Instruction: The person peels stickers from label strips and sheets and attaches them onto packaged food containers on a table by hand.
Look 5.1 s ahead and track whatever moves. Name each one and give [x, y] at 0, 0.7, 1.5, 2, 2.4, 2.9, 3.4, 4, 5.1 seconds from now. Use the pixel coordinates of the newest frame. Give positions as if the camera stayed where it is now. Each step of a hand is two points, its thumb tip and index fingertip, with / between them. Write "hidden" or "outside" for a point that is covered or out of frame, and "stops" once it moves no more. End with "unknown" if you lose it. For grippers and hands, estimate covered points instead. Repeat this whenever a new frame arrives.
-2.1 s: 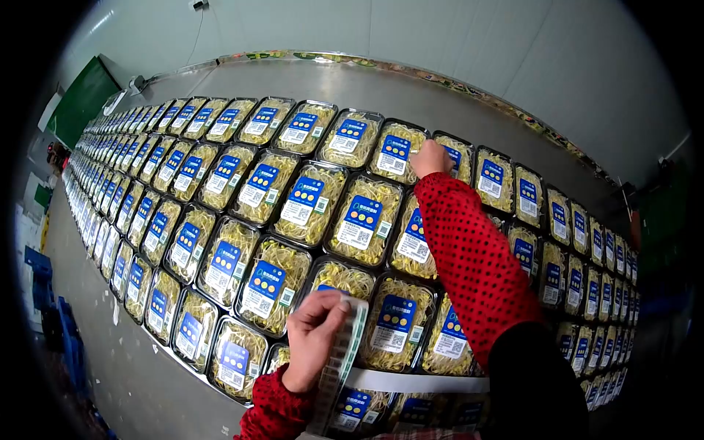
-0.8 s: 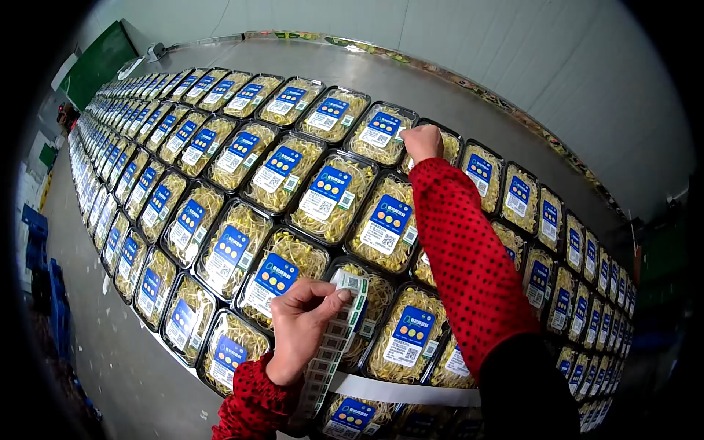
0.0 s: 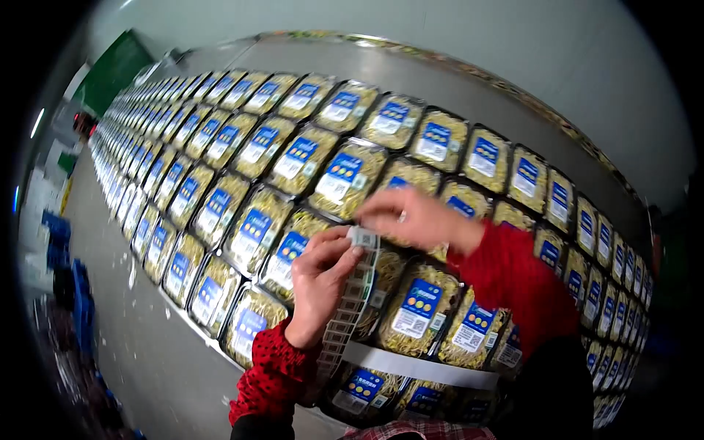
long sticker strip with white backing: [356, 280] [467, 298] [510, 306] [509, 319] [540, 318] [548, 323] [571, 329] [589, 325] [596, 348]
left hand: [358, 251]/[356, 242] [475, 269]/[471, 269] [514, 296]/[504, 298] [523, 286]/[517, 290] [546, 309]/[536, 314] [559, 301]/[552, 304] [577, 321]/[569, 324] [597, 309]/[590, 314] [601, 338]/[596, 342]
right hand: [373, 224]/[365, 217] [504, 165]/[507, 168] [557, 209]/[555, 211] [534, 276]/[526, 267] [579, 255]/[578, 256] [573, 221]/[575, 217] [607, 265]/[604, 266] [600, 312]/[597, 308] [615, 252]/[613, 251]

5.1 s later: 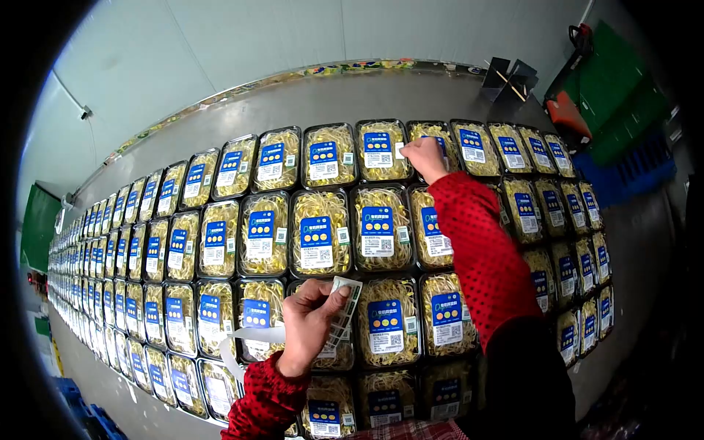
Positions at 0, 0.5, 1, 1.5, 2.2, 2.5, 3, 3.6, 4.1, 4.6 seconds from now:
long sticker strip with white backing: [343, 308] [344, 326] [461, 343] [488, 284] [517, 260] [514, 261] [514, 250] [536, 244] [534, 251] [548, 255]
small green and white sticker: hidden hidden [471, 174] [453, 152] [420, 149] [420, 149] [420, 149] [420, 149] [420, 149] hidden
small green and white sticker: hidden hidden hidden hidden [511, 241] [494, 151] [457, 151] stops
small green and white sticker: hidden hidden hidden hidden hidden hidden [513, 225] [540, 158] [525, 154] [525, 154]
left hand: [344, 291]/[340, 298] [343, 305]/[342, 309] [462, 323]/[459, 326] [484, 258]/[481, 260] [515, 239]/[508, 249] [515, 243]/[509, 245] [511, 231]/[507, 238] [539, 237]/[533, 242] [536, 237]/[532, 238] [551, 244]/[545, 246]
right hand: [400, 150]/[404, 150] [350, 296]/[341, 294] [472, 171]/[472, 171] [457, 150]/[467, 135] [527, 237]/[521, 237] [503, 152]/[502, 156] [518, 225]/[511, 222] [542, 162]/[540, 165] [536, 202]/[528, 198] [563, 167]/[561, 168]

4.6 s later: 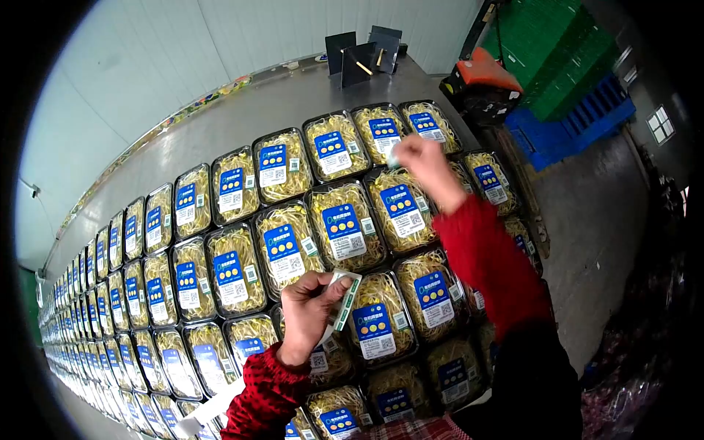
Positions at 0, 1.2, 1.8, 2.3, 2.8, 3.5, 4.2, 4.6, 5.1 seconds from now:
long sticker strip with white backing: [344, 299] [378, 287] [397, 315] outside outside outside hidden hidden hidden
small green and white sticker: [393, 159] [408, 136] [408, 136] hidden hidden hidden hidden hidden hidden
small green and white sticker: hidden [452, 133] [471, 129] hidden hidden hidden hidden hidden hidden
left hand: [346, 284]/[342, 286] [374, 275]/[371, 281] [395, 303]/[395, 303] outside outside outside unknown
right hand: [396, 153]/[393, 155] [454, 134]/[453, 133] [408, 229]/[398, 220] outside outside outside outside outside outside

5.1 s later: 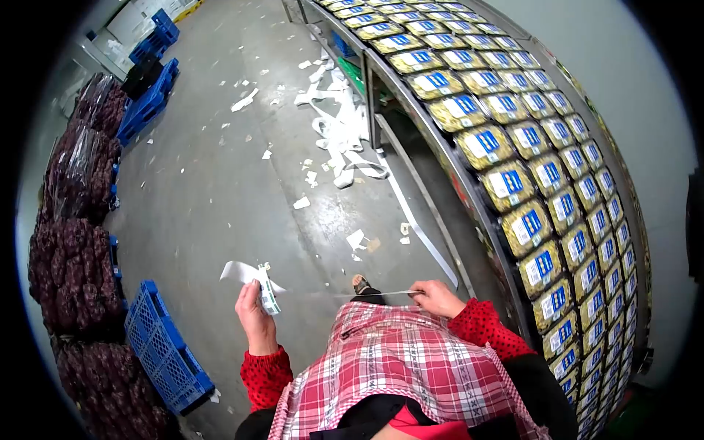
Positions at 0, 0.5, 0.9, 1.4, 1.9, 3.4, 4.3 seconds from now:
long sticker strip with white backing: [265, 291] [263, 181] [240, 136] [225, 79] [233, 63] [262, 0] outside
left hand: [253, 281]/[257, 279] [248, 140]/[252, 144] [229, 107]/[231, 109] [208, 53]/[210, 52] [224, 32]/[226, 31] outside outside
right hand: [416, 297]/[412, 293] [359, 193]/[359, 199] [292, 83]/[292, 87] [307, 67]/[307, 73] [320, 64]/[317, 66] outside outside

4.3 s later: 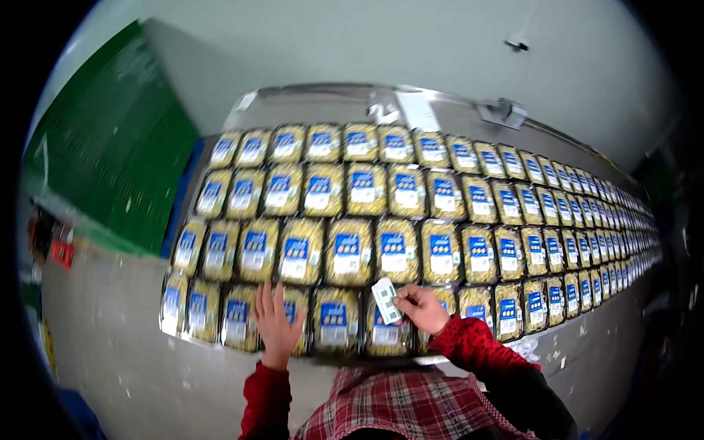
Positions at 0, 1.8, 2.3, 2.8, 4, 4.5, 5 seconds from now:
long sticker strip with white backing: [386, 300] [415, 128] stops
crumpled white backing paper: [385, 113] [382, 111] [568, 291] hidden hidden hidden hidden
large sheet of green stickers: [418, 111] [418, 111] [418, 111] [418, 111] [420, 82] [448, 177] [461, 198]
short strip of green stickers: hidden hidden hidden hidden [416, 110] [403, 127] [399, 126]
right hand: [395, 299]/[396, 303] [389, 116]/[391, 114] [557, 294]/[558, 298] [547, 298]/[554, 296] [421, 102]/[423, 104] [498, 191]/[495, 193] [504, 247]/[509, 244]

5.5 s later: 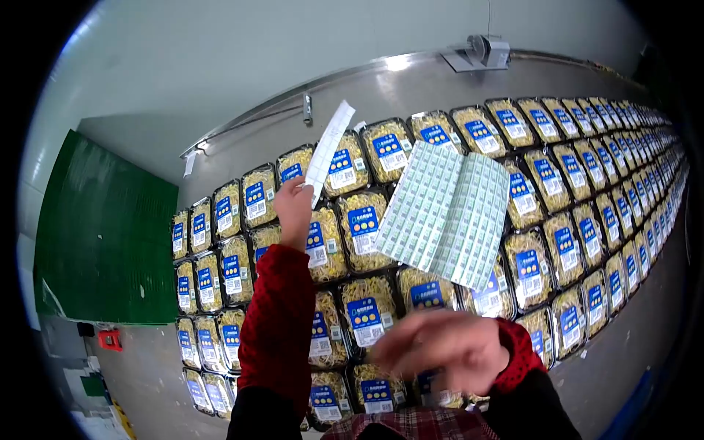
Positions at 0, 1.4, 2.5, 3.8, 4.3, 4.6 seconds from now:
short strip of green stickers: [328, 151] [262, 418] outside [173, 435] [165, 421] [163, 420]
left hand: [310, 187]/[307, 179] [272, 402]/[276, 385] [192, 432]/[193, 429] [186, 426]/[188, 424] [178, 413]/[179, 411] [179, 416]/[178, 412]
right hand: [441, 382]/[406, 367] [295, 408]/[296, 407] [188, 429]/[191, 427] [181, 415]/[185, 417] [173, 425]/[177, 425] [177, 426]/[182, 428]

